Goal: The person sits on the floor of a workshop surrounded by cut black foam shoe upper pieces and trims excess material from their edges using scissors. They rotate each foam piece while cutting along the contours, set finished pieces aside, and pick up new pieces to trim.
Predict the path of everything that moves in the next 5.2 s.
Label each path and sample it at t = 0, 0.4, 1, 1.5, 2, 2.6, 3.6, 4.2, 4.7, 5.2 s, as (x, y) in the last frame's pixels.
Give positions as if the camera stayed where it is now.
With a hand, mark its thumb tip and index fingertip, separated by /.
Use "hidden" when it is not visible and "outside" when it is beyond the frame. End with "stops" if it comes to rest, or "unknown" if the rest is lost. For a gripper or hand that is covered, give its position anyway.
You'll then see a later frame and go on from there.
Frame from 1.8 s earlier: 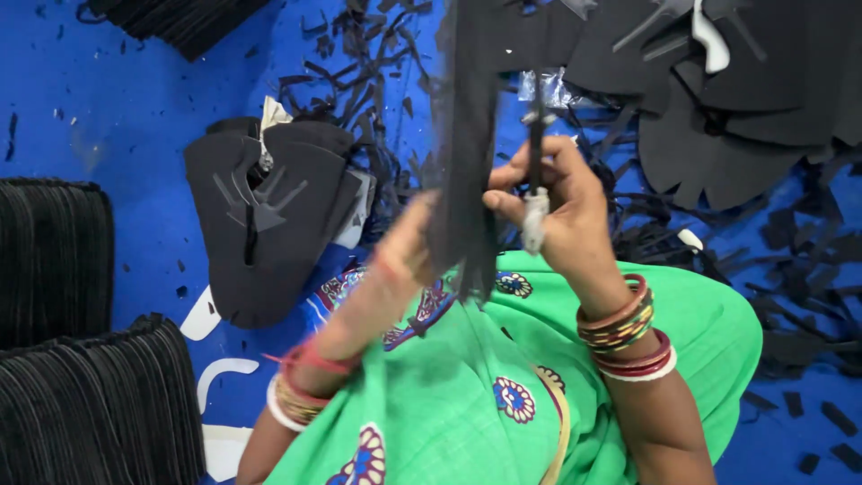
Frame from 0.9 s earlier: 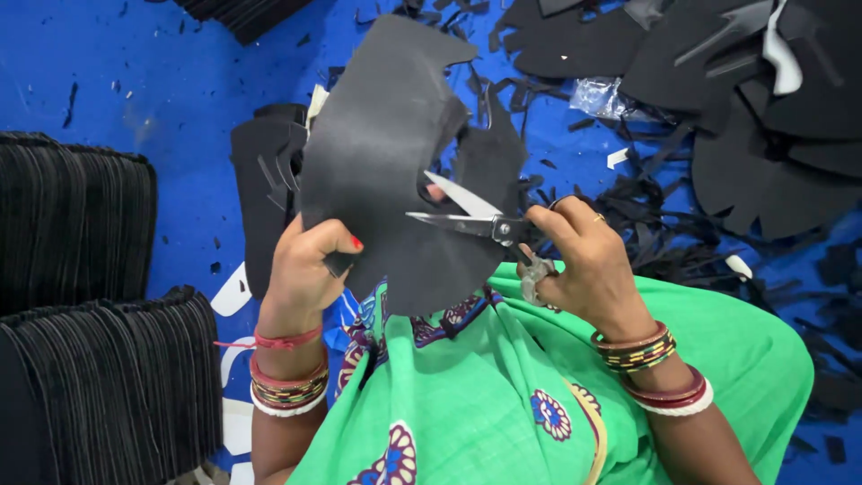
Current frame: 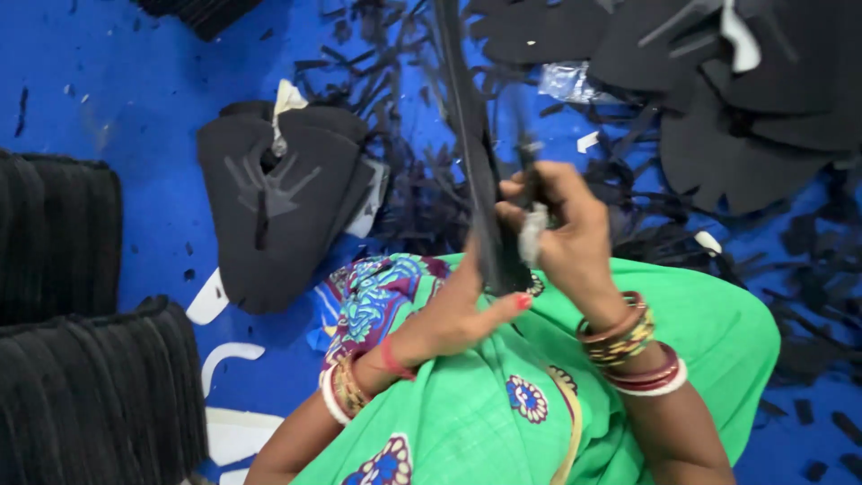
metal scissors with black wrapped handles: (528, 162) (484, 185) (483, 209) (505, 188) (493, 189) (489, 202) (498, 199) (501, 186) (495, 208) (524, 193)
black foam shoe upper: (478, 162) (440, 150) (347, 131) (232, 163) (392, 191) (322, 182) (324, 182) (368, 186) (346, 191) (356, 200)
left hand: (506, 275)/(499, 223) (442, 208)/(446, 187) (387, 194)/(401, 171) (377, 192)/(380, 146) (453, 233)/(474, 216) (368, 186)/(394, 155) (360, 197)/(372, 160) (403, 219)/(422, 194) (344, 184)/(417, 147) (345, 177)/(424, 152)
right hand: (502, 210)/(521, 178) (481, 220)/(495, 191) (521, 233)/(522, 196) (539, 228)/(532, 196) (492, 214)/(506, 183) (510, 235)/(521, 195) (521, 249)/(521, 208) (518, 218)/(527, 191) (545, 252)/(537, 198) (531, 241)/(541, 195)

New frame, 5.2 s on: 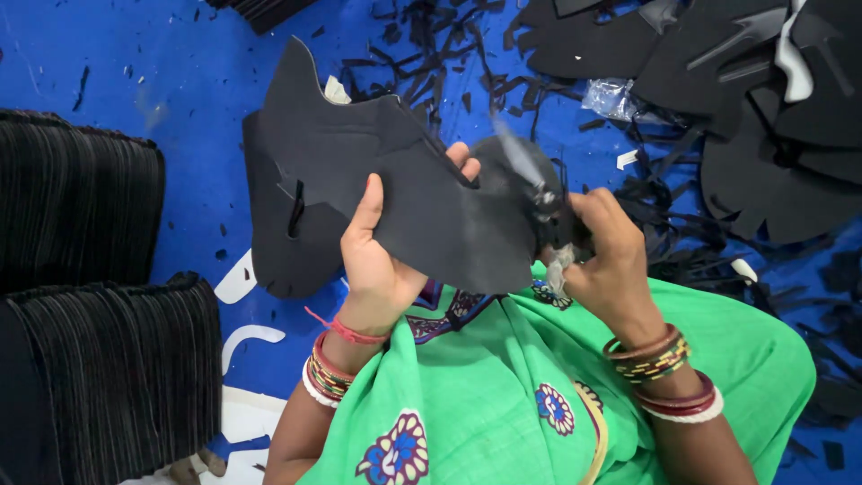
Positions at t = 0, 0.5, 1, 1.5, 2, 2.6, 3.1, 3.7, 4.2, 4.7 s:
metal scissors with black wrapped handles: (545, 199) (518, 227) (521, 212) (605, 151) (831, 47) (844, 68) (476, 229) (547, 195) (522, 214) (517, 205)
black foam shoe upper: (411, 189) (403, 172) (377, 168) (242, 152) (328, 175) (291, 179) stops
black foam shoe upper: (795, 74) (795, 74) (795, 74) (795, 74) (795, 74) (829, 38) (521, 51) (348, 170) (364, 153) (359, 157)
flat white insert piece: (795, 71) (795, 71) (795, 71) (795, 71) (795, 71) (795, 71) (714, 123) (645, 114) stops
left hand: (372, 173)/(450, 153) (357, 167)/(439, 140) (356, 170)/(446, 146) (170, 166)/(231, 103) (335, 267)/(314, 206) (351, 206)/(348, 177) (469, 108)/(480, 61) (334, 211)/(368, 120) (348, 228)/(409, 164) (354, 223)/(407, 161)
right hand: (549, 248)/(563, 202) (566, 262)/(556, 210) (575, 248)/(559, 204) (565, 200)/(589, 181) (760, 113)/(827, 81) (771, 101)/(855, 86) (521, 247)/(508, 209) (552, 248)/(557, 198) (550, 217)/(556, 192) (554, 218)/(551, 196)

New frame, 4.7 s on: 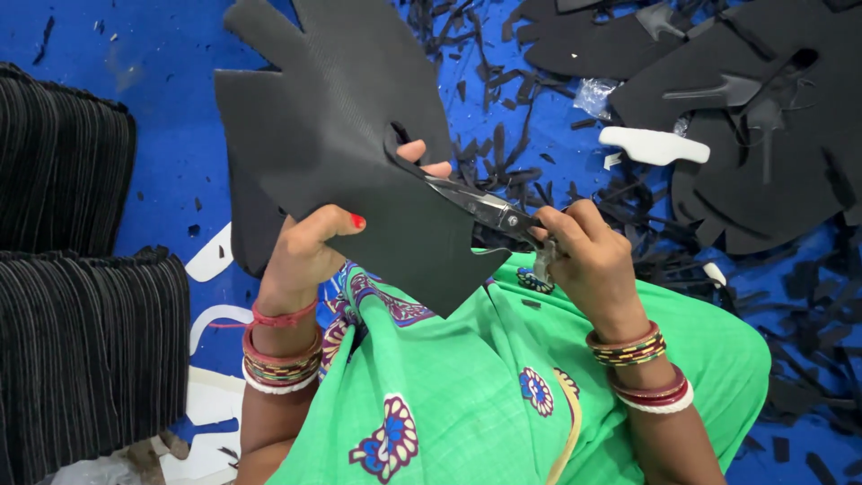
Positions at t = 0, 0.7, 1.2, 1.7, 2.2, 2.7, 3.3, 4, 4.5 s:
metal scissors with black wrapped handles: (508, 218) (512, 220) (569, 183) (523, 194) (491, 235) (497, 224) (522, 207) (516, 202) (485, 219)
black foam shoe upper: (370, 162) (400, 148) (449, 172) (463, 185) (481, 174) (400, 157) (402, 148) (446, 195) (402, 144)
left hand: (351, 226)/(411, 167) (398, 227)/(450, 182) (304, 189)/(430, 166) (436, 234)/(451, 220) (427, 249)/(450, 223) (367, 193)/(385, 159) (380, 196)/(386, 170) (440, 216)/(449, 201) (387, 192)/(404, 177)
right hand: (543, 234)/(543, 213) (536, 234)/(542, 215) (527, 237)/(553, 202) (503, 238)/(542, 190) (515, 248)/(518, 222) (522, 245)/(530, 213) (519, 232)/(536, 211) (493, 227)/(517, 199) (512, 240)/(519, 210)

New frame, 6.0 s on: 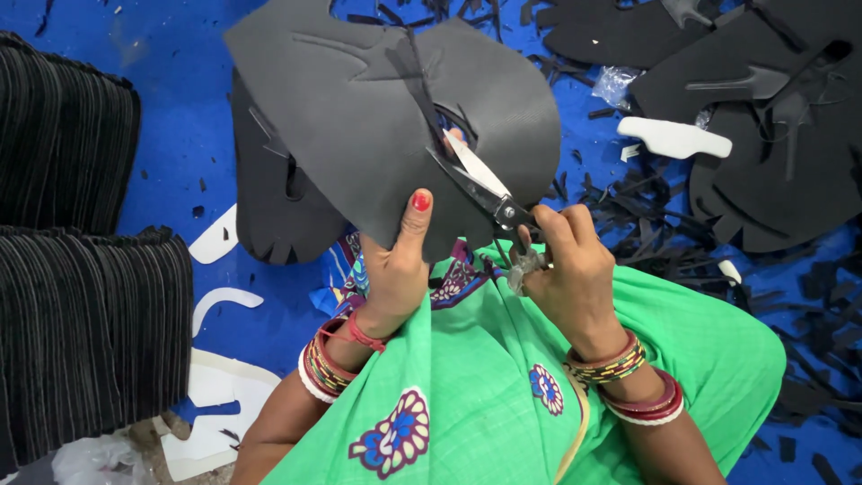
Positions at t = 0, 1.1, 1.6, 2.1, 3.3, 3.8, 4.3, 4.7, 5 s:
metal scissors with black wrapped handles: (506, 210) (507, 204) (576, 181) (521, 207) (555, 189) (712, 137) outside outside outside
black foam shoe upper: (404, 128) (372, 146) (353, 153) (363, 158) (393, 182) (206, 147) (319, 173) stops
black foam shoe upper: (788, 115) (788, 115) (788, 115) (788, 115) (788, 115) (788, 115) (788, 115) (788, 115) outside
left hand: (422, 198)/(428, 175) (428, 195)/(457, 154) (374, 190)/(394, 166) (419, 233)/(412, 205) (396, 205)/(466, 166) (94, 131)/(211, 133) (320, 213)/(288, 179) (318, 182)/(296, 156) (384, 172)/(381, 140)
right hand: (521, 237)/(535, 212) (532, 227)/(540, 194) (557, 213)/(581, 190) (543, 218)/(551, 198) (539, 222)/(559, 206) (624, 190)/(655, 181) (845, 152)/outside outside (844, 183)/outside

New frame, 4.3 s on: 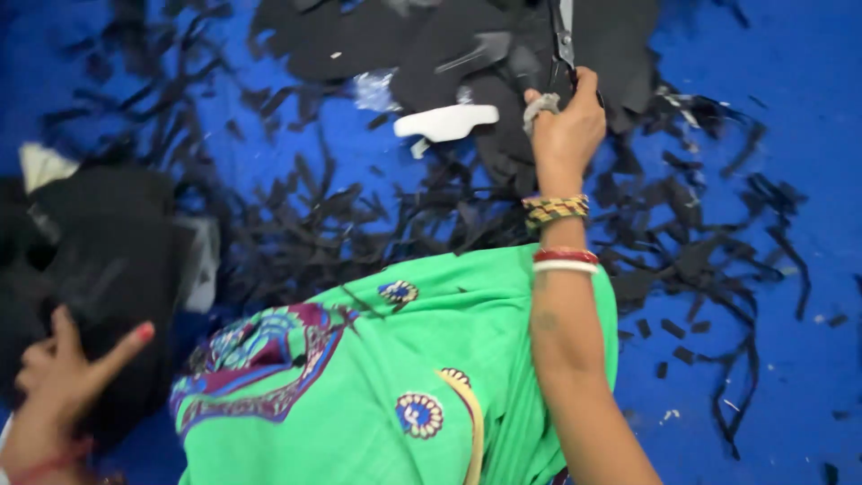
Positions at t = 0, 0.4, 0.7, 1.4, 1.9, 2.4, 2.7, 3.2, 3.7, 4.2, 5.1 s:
metal scissors with black wrapped handles: (563, 61) (598, 59) (591, 62) (597, 31) (342, 238) (357, 152) (353, 229) (346, 221) (358, 234) (366, 238) (324, 208)
black foam shoe upper: (532, 67) (532, 67) (546, 67) (539, 25) (213, 103) (202, 199) (68, 270) (75, 274) (112, 277) (171, 235) (82, 240)
left hand: (126, 333)/(59, 315) (91, 307)/(42, 291) (158, 265)/(133, 234) (222, 263)/(211, 224) (183, 141)/(195, 73) (153, 272)/(215, 149) (9, 334)/(110, 220) (34, 337)/(115, 216) (29, 296)/(151, 230) (141, 258)/(210, 223) (80, 279)/(82, 152)
right hand: (538, 89)/(576, 69) (563, 84)/(604, 70) (554, 107)/(597, 87) (560, 76)/(583, 59) (399, 214)/(367, 195) (334, 241)/(351, 179) (358, 252)/(359, 193) (354, 245)/(356, 192) (396, 228)/(364, 211) (395, 227)/(373, 207) (370, 223)/(354, 189)

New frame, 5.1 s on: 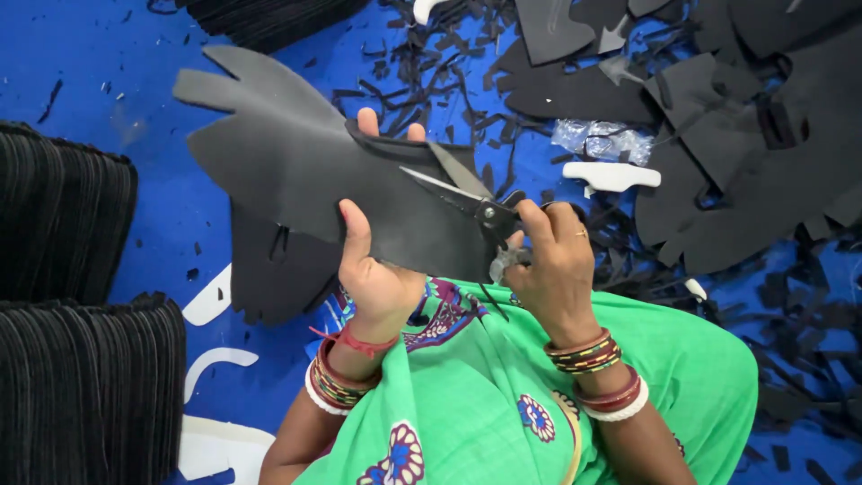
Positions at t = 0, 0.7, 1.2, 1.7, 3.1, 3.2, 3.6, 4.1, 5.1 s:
metal scissors with black wrapped handles: (488, 212) (483, 221) (525, 228) (520, 221) (582, 157) (571, 197) (549, 209) (560, 212) (538, 231)
black foam shoe upper: (343, 175) (349, 178) (370, 178) (403, 169) (456, 216) (425, 241) (448, 187) (438, 208) (398, 190)
left hand: (344, 196)/(367, 120) (334, 216)/(348, 141) (317, 184)/(380, 144) (383, 205)/(398, 178) (462, 291)/(453, 234) (432, 269)/(431, 223) (413, 273)/(422, 257) (393, 240)/(397, 219) (365, 257)/(375, 240)
right hand: (520, 238)/(519, 204) (502, 244)/(506, 216) (524, 256)/(526, 229) (538, 231)/(545, 206) (538, 226)/(564, 189) (545, 242)/(563, 205) (529, 234)/(572, 194) (518, 251)/(541, 221) (530, 257)/(538, 229)

